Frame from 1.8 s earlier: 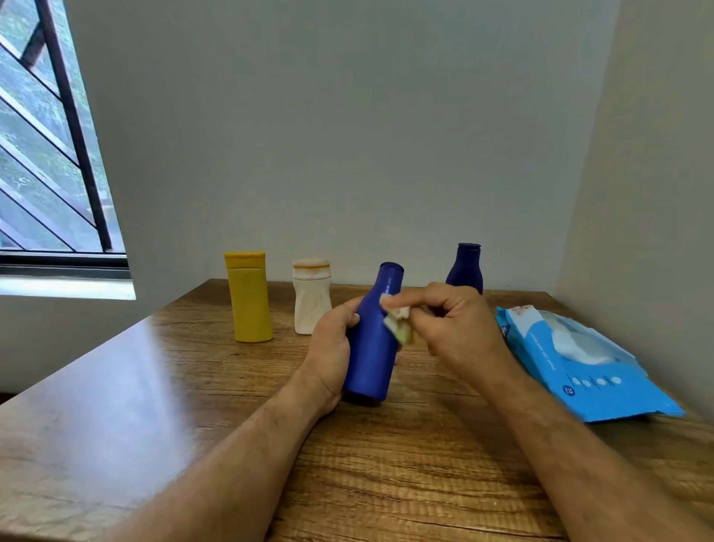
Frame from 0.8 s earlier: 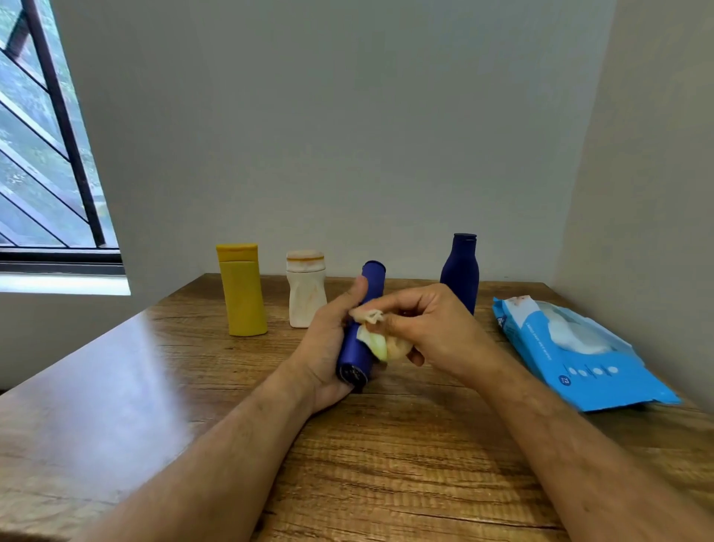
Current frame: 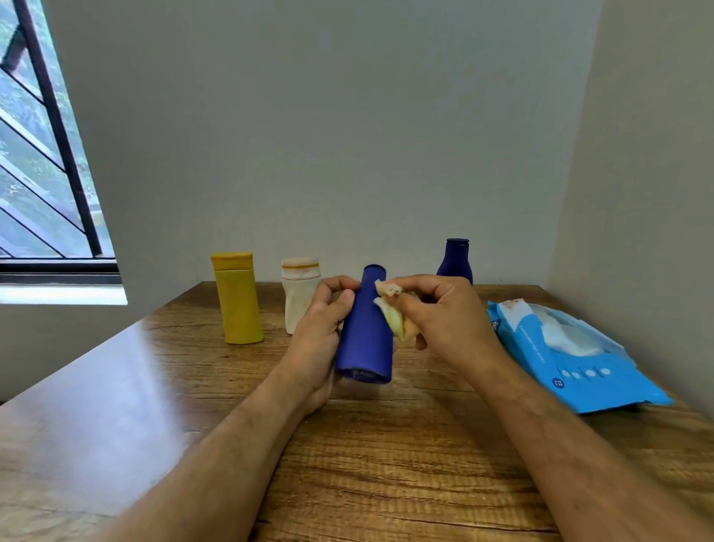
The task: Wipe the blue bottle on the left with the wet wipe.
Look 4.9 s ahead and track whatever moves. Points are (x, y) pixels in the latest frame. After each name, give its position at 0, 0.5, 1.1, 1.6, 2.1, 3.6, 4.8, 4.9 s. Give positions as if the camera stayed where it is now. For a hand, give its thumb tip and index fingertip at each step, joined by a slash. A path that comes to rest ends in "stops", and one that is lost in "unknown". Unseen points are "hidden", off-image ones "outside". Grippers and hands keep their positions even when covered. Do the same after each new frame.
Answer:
dark blue bottle: (366, 330) (344, 291) (355, 306) (356, 299) (356, 292) (363, 292) (376, 334) (376, 334)
crumpled wet wipe: (394, 310) (397, 300) (382, 302) (391, 300) (396, 300) (408, 290) (419, 281) (417, 284)
left hand: (353, 290)/(363, 287) (353, 332)/(354, 283) (375, 313)/(370, 288) (375, 305)/(371, 280) (372, 299)/(367, 273) (381, 301)/(376, 276) (377, 326)/(403, 312) (373, 345)/(403, 295)
right hand: (385, 285)/(381, 282) (397, 278)/(387, 269) (385, 295)/(373, 277) (396, 287)/(382, 271) (401, 283)/(384, 265) (419, 276)/(399, 261) (422, 256)/(419, 247) (420, 258)/(414, 253)

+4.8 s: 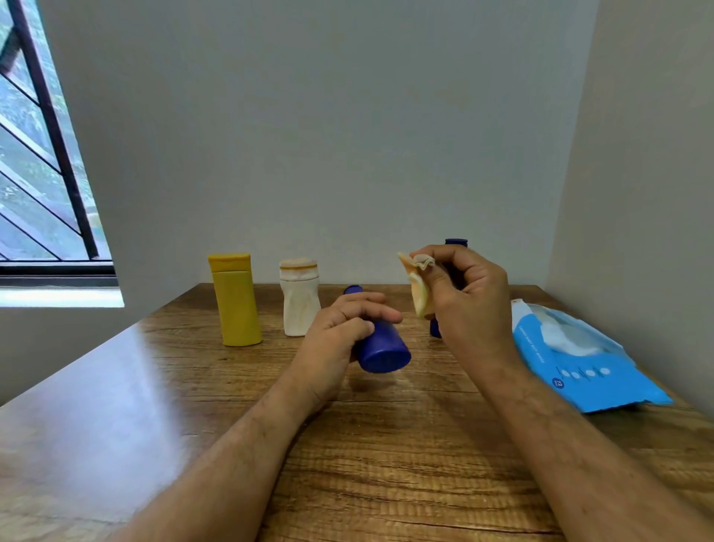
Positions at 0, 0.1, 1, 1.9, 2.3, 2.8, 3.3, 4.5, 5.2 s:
dark blue bottle: (375, 335) (376, 335) (360, 318) (356, 312) (357, 313) (356, 309) (340, 294) (348, 303) (351, 303)
crumpled wet wipe: (418, 282) (416, 285) (408, 287) (398, 296) (400, 299) (401, 289) (391, 304) (405, 295) (402, 286)
left hand: (376, 327)/(402, 313) (372, 346)/(402, 296) (376, 313)/(363, 277) (365, 327)/(372, 276) (365, 326)/(372, 275) (366, 323)/(369, 271) (350, 309)/(343, 256) (349, 320)/(353, 268) (346, 319)/(353, 266)
right hand: (421, 256)/(418, 247) (419, 259)/(413, 253) (414, 265)/(406, 258) (405, 284)/(388, 272) (400, 285)/(388, 274) (407, 270)/(398, 252) (398, 285)/(387, 279) (387, 293)/(383, 275) (391, 282)/(394, 265)

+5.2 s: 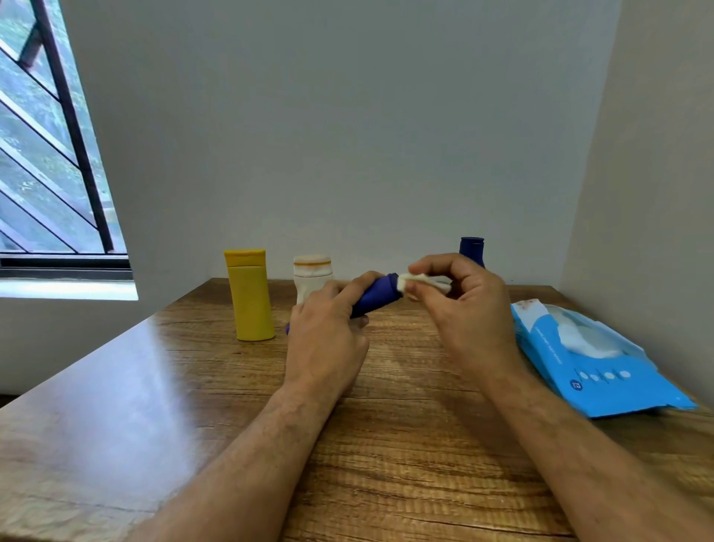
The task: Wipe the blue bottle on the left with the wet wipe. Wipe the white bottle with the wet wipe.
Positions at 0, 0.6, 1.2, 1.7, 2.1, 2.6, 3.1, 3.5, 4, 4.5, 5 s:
dark blue bottle: (366, 300) (372, 305) (377, 327) (371, 341) (373, 336) (387, 323) (391, 307) (406, 292) (413, 287) (411, 281) (411, 281)
crumpled wet wipe: (419, 284) (417, 292) (420, 279) (414, 291) (414, 286) (417, 286) (424, 290) (437, 282) stops
left hand: (361, 316)/(369, 263) (384, 309)/(371, 261) (400, 315)/(385, 290) (378, 292)/(387, 313) (386, 310)/(389, 302) (385, 304)/(379, 284) (390, 323)/(375, 285) (403, 314)/(393, 289) (407, 328)/(389, 289) (381, 342)/(357, 316) (348, 282)/(315, 253)
right hand: (408, 279)/(412, 263) (408, 293)/(406, 283) (411, 276)/(417, 265) (398, 288)/(403, 277) (407, 278)/(415, 269) (414, 277)/(420, 271) (419, 281)/(423, 274) (436, 274)/(439, 252) (436, 273)/(444, 253) (435, 274)/(444, 253) (430, 277)/(438, 256)

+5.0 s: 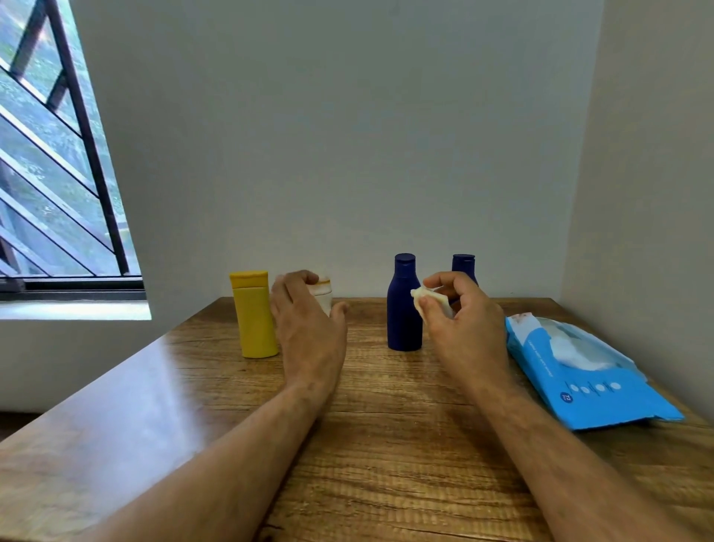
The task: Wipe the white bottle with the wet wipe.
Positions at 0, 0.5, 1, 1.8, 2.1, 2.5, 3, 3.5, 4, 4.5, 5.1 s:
white bottle: (319, 300) (319, 300) (345, 300) (353, 344) (354, 339) (365, 338) (344, 332) (338, 332) (342, 334) (349, 337) (351, 341)
crumpled wet wipe: (430, 300) (429, 297) (424, 299) (403, 312) (393, 315) (398, 313) (389, 341) (387, 353) (388, 352) (390, 345) (389, 347)
left hand: (345, 300)/(313, 275) (352, 290)/(306, 261) (364, 303)/(320, 269) (336, 286)/(369, 309) (321, 310)/(361, 306) (348, 300)/(371, 291) (330, 294)/(358, 291) (319, 295)/(349, 297) (331, 294)/(350, 278) (338, 296)/(356, 279) (334, 300)/(363, 304)
right hand: (421, 294)/(428, 274) (420, 291)/(427, 270) (415, 292)/(422, 272) (397, 308)/(396, 285) (391, 315)/(386, 297) (390, 310)/(391, 289) (379, 344)/(370, 336) (380, 357)/(370, 351) (378, 356)/(369, 346) stops

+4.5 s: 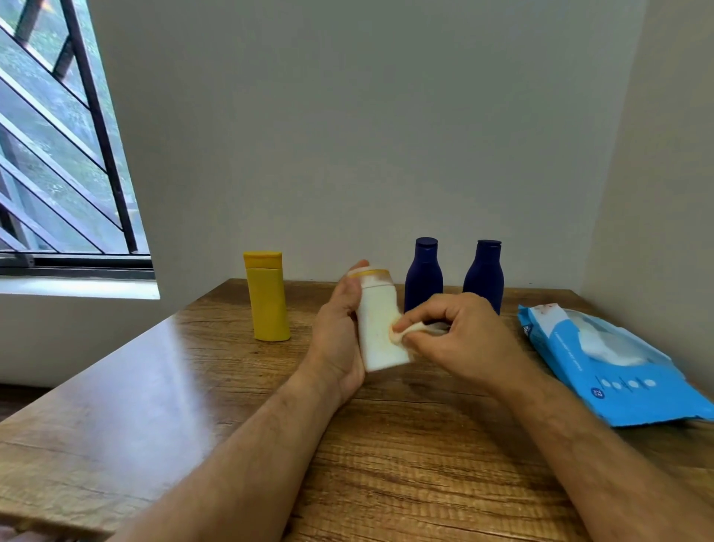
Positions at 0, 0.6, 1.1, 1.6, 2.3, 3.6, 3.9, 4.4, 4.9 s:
white bottle: (379, 321) (379, 324) (392, 330) (399, 333) (402, 340) (394, 331) (377, 318) stops
crumpled wet wipe: (412, 332) (411, 333) (413, 318) (416, 312) (418, 306) (412, 309) (399, 345) (403, 348) (396, 358)
left hand: (357, 279)/(375, 263) (352, 284)/(381, 289) (361, 289)/(402, 302) (369, 291)/(403, 302) (380, 293)/(412, 305) (375, 285)/(402, 296) (345, 279)/(399, 295) (346, 281)/(401, 295) (356, 276)/(391, 291)
right hand: (401, 335)/(391, 325) (398, 338)/(388, 327) (403, 320)/(396, 305) (406, 314)/(400, 302) (407, 308)/(406, 295) (402, 308)/(401, 294) (389, 343)/(381, 332) (392, 347)/(384, 339) (384, 357)/(377, 348)

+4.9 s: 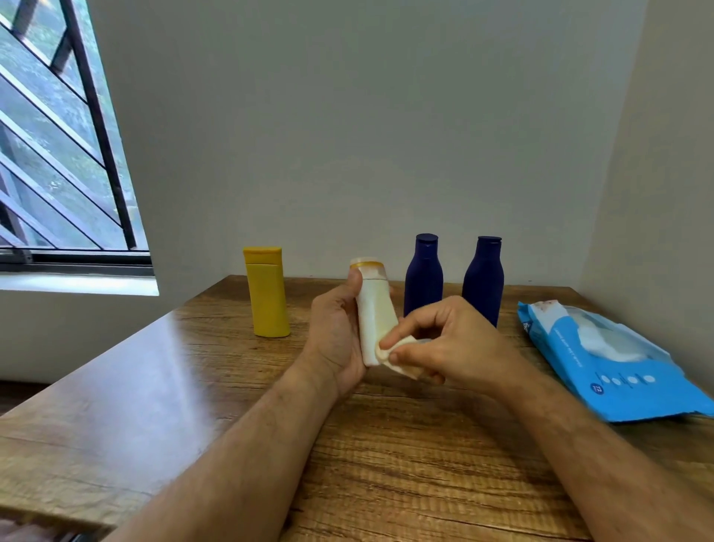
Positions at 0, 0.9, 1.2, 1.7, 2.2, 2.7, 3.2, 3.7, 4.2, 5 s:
white bottle: (375, 313) (391, 331) (376, 324) (376, 319) (392, 326) (388, 328) (373, 310) (399, 335) (381, 310) (386, 327)
crumpled wet wipe: (396, 353) (406, 310) (408, 359) (411, 348) (406, 299) (406, 330) (403, 365) (405, 309) (421, 293) (406, 321)
left hand: (356, 271)/(392, 287) (392, 287)/(405, 297) (373, 283)/(389, 299) (373, 276)/(374, 286) (375, 284)/(407, 289) (378, 292)/(383, 284) (348, 276)/(363, 277) (387, 288)/(393, 286) (381, 271)/(393, 283) (380, 277)/(386, 287)
right hand: (384, 353)/(377, 344) (399, 313)/(396, 302) (397, 364)/(387, 360) (401, 354)/(387, 349) (401, 307)/(391, 288) (397, 333)/(386, 322) (395, 368)/(385, 363) (404, 300)/(398, 288) (421, 281)/(421, 270) (393, 316)/(391, 307)

